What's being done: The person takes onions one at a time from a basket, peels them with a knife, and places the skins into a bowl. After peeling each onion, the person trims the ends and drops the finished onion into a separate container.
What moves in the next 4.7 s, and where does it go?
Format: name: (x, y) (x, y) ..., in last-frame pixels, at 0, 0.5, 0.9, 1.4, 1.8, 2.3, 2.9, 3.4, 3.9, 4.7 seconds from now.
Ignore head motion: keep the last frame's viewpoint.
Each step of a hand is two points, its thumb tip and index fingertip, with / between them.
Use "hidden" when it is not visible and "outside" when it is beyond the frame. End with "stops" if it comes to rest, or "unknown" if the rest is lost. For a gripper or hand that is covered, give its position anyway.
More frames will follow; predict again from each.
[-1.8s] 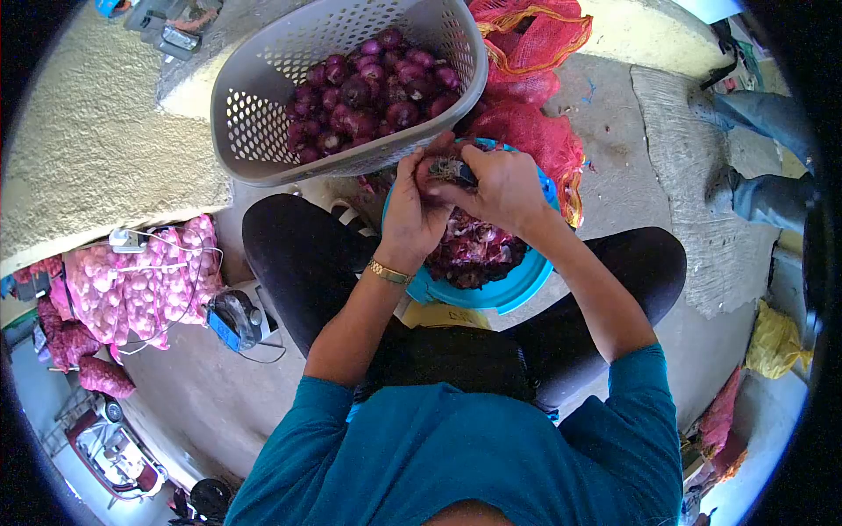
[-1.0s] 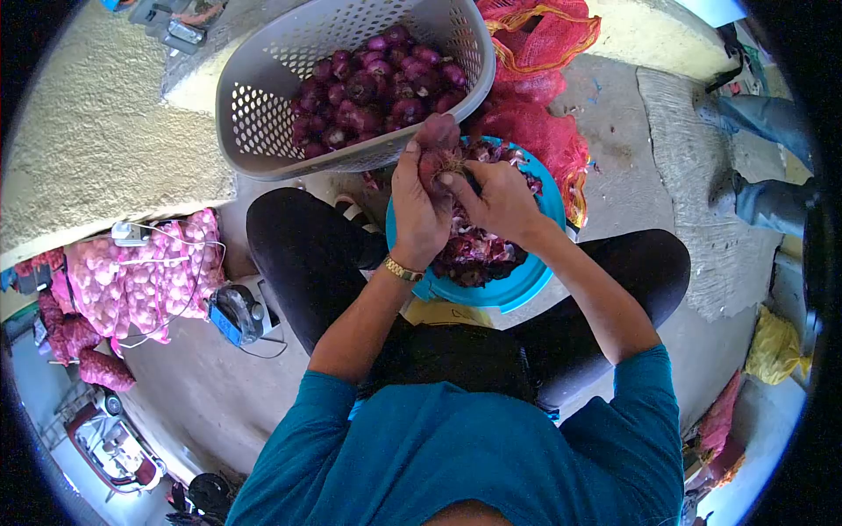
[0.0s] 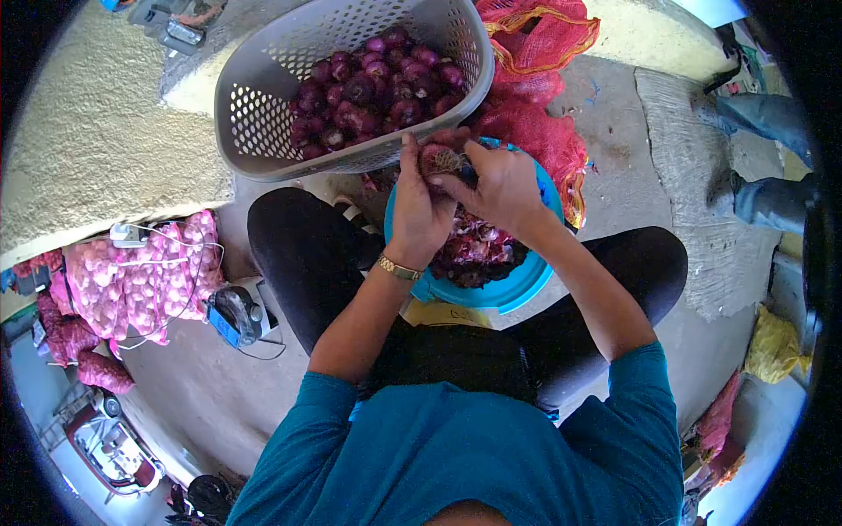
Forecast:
red onion: (441, 164) (446, 167) (441, 160) (439, 166) (441, 161) (418, 156) (418, 141) (429, 143) (421, 156) (436, 167)
blue-handled knife: (467, 171) (473, 165) (473, 161) (474, 168) (473, 166) (492, 149) (498, 128) (487, 126) (481, 127) (472, 166)
left hand: (402, 134)/(450, 127) (412, 133)/(453, 134) (400, 134)/(444, 125) (412, 126)/(461, 130) (405, 126)/(451, 123) (380, 127)/(431, 125) (385, 126)/(420, 114) (398, 124)/(424, 116) (385, 122)/(428, 129) (423, 126)/(451, 150)
right hand: (433, 179)/(470, 165) (440, 177)/(473, 169) (439, 170)/(477, 158) (443, 173)/(473, 169) (440, 173)/(473, 170) (489, 154)/(501, 161) (506, 142)/(515, 119) (486, 135)/(491, 131) (466, 143)/(471, 133) (450, 196)/(477, 167)

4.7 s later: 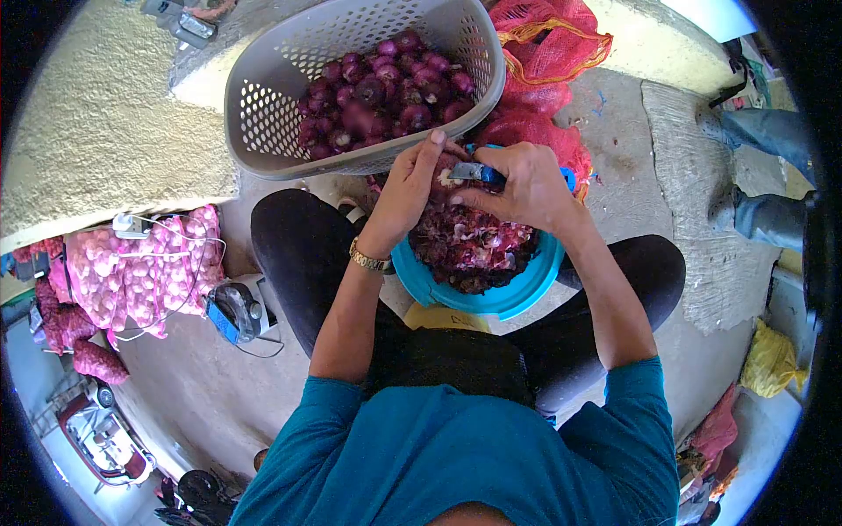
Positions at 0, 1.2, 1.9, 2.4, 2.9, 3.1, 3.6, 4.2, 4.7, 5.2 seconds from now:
red onion: (446, 172) (447, 149) (434, 144) (389, 122) (409, 81) (423, 86) (421, 78) (442, 88) (443, 88) (446, 97)
blue-handled knife: (482, 174) (477, 157) (471, 153) (498, 174) (474, 85) (472, 77) (465, 79) (480, 83) (480, 85) (477, 102)
left hand: (436, 131)/(461, 156) (423, 133)/(440, 121) (397, 134)/(424, 117) (351, 113)/(371, 96) (377, 55)/(407, 52) (393, 59)/(424, 56) (390, 58)/(424, 54) (418, 56)/(455, 55) (416, 59)/(456, 52) (417, 66)/(452, 62)
right hand: (459, 202)/(487, 174) (442, 171)/(472, 156) (468, 144)/(480, 169) (478, 190)/(502, 164) (456, 98)/(476, 94) (440, 92)/(478, 84) (431, 102)/(475, 87) (440, 115)/(485, 86) (438, 116)/(487, 90) (436, 120)/(481, 105)

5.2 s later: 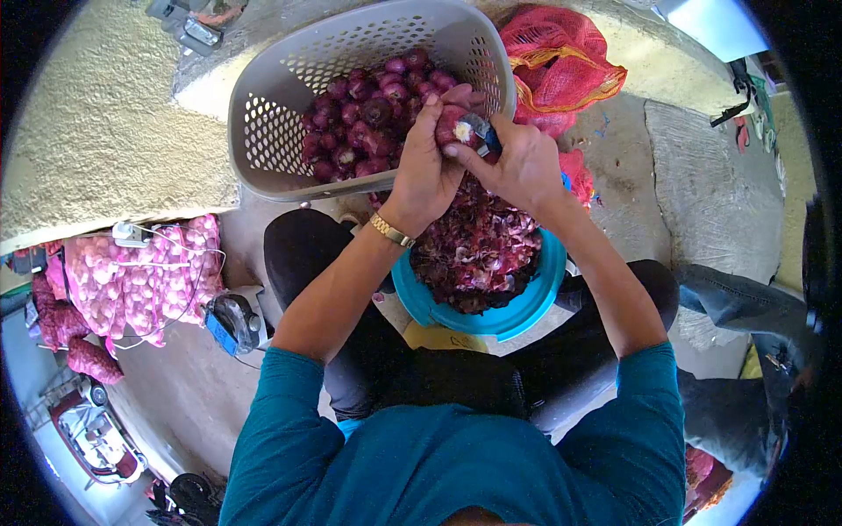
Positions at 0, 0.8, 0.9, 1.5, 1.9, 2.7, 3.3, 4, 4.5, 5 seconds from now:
red onion: (458, 130) (451, 128) (450, 127) (439, 126) (431, 118) (393, 99) (392, 83) (390, 81) (390, 78) (394, 75)
blue-handled knife: (488, 135) (481, 138) (479, 139) (467, 135) (457, 119) (414, 95) (415, 77) (415, 79) (420, 75) (427, 73)
left hand: (430, 97)/(465, 93) (427, 89)/(454, 77) (424, 91)/(447, 74) (405, 90)/(445, 81) (400, 87)/(437, 77) (366, 78)/(392, 71) (367, 62)/(394, 50) (363, 59)/(394, 50) (362, 60)/(394, 46) (356, 49)/(398, 38)
right hand: (447, 154)/(491, 138) (442, 157)/(486, 138) (441, 157)/(483, 142) (433, 150)/(474, 134) (430, 130)/(462, 122) (386, 107)/(427, 101) (384, 93)/(425, 81) (385, 86)/(428, 89) (391, 88)/(433, 80) (400, 83)/(439, 80)

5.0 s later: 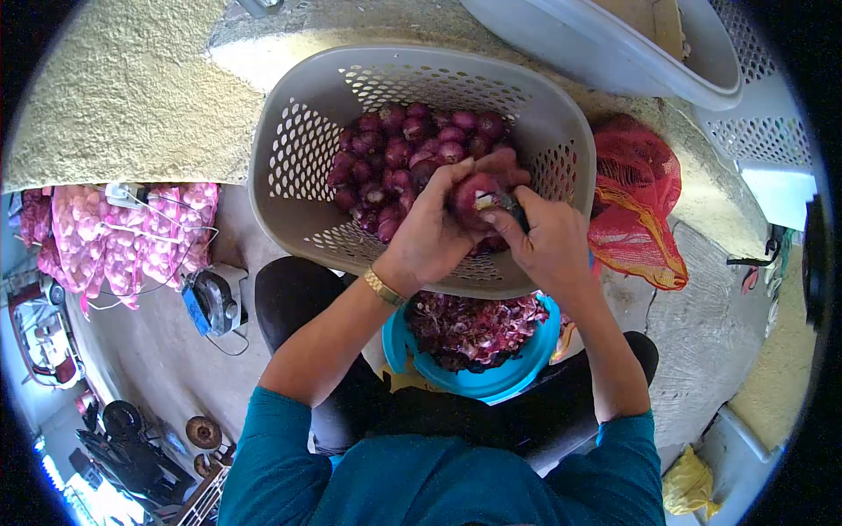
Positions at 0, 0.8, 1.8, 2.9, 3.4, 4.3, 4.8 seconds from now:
red onion: (479, 200) (475, 197) (482, 197) (486, 216) (485, 216) (487, 225) (494, 227)
blue-handled knife: (513, 209) (504, 208) (522, 209) (528, 227) (528, 224) (517, 237) (526, 237)
left hand: (448, 143)/(501, 147) (455, 157)/(486, 146) (454, 150)/(506, 156) (474, 175)/(511, 166) (474, 173)/(513, 164) (476, 183)/(514, 172) (488, 184)/(527, 189)
right hand: (481, 216)/(519, 214) (473, 216)/(510, 217) (483, 222)/(525, 196) (479, 240)/(530, 215) (486, 237)/(531, 208) (480, 244)/(524, 240) (488, 245)/(535, 233)

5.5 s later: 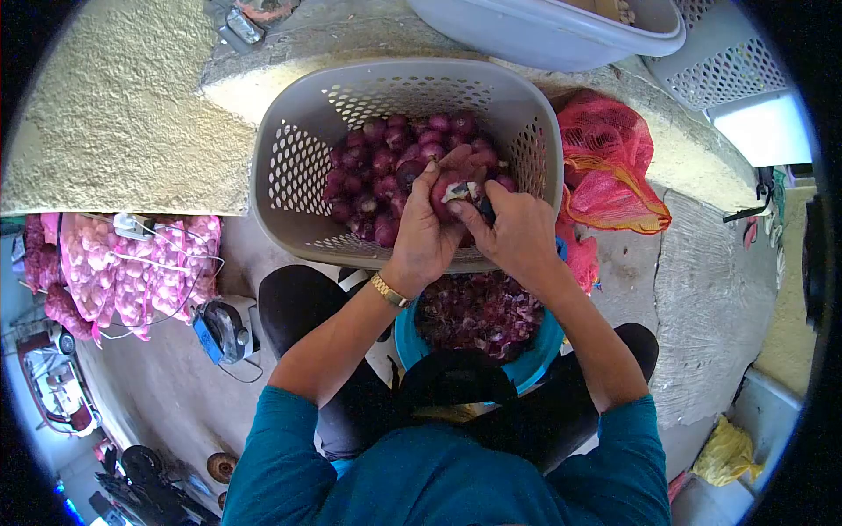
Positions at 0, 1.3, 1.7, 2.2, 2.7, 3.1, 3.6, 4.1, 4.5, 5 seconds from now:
red onion: (457, 195) (437, 210) (437, 212) (449, 202) (461, 217) (456, 236) (461, 241) stops
blue-handled knife: (483, 204) (507, 233) (515, 241) (524, 273) (538, 230) (503, 242) (503, 248) (501, 248) (495, 251) (491, 254)
left hand: (430, 162)/(467, 150) (402, 173)/(445, 180) (413, 183)/(444, 183) (428, 188)/(445, 177) (435, 193)/(467, 194) (431, 185)/(477, 215) (438, 189)/(483, 225) stops
right hand: (450, 209)/(489, 207) (474, 230)/(494, 234) (488, 245)/(515, 242) (505, 295)/(537, 273) (521, 240)/(537, 216) (480, 262)/(509, 243) (476, 267)/(506, 245) (475, 266)/(503, 245) (471, 267)/(500, 250) (470, 266)/(492, 257)

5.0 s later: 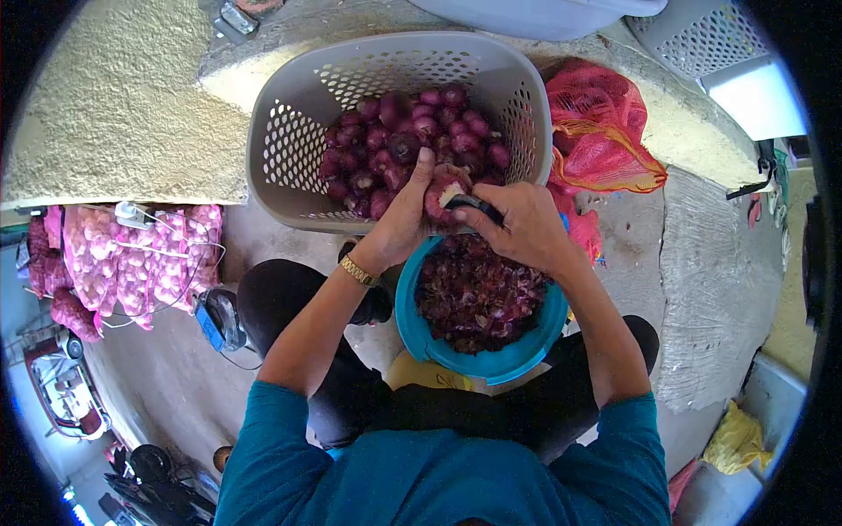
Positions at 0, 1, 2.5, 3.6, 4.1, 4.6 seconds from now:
red onion: (447, 199) (447, 194) (457, 208) (452, 211) (465, 208) (459, 197)
blue-handled knife: (479, 205) (473, 228) (500, 204) (491, 214) (502, 213) (501, 202)
left hand: (420, 147)/(467, 183) (425, 145)/(473, 169) (436, 162)/(472, 188) (437, 164)/(476, 194) (454, 168)/(486, 197) (445, 156)/(482, 186)
right hand: (457, 216)/(481, 211) (458, 241)/(485, 229) (474, 224)/(497, 200) (467, 227)/(484, 217) (477, 236)/(502, 211) (470, 219)/(497, 196)

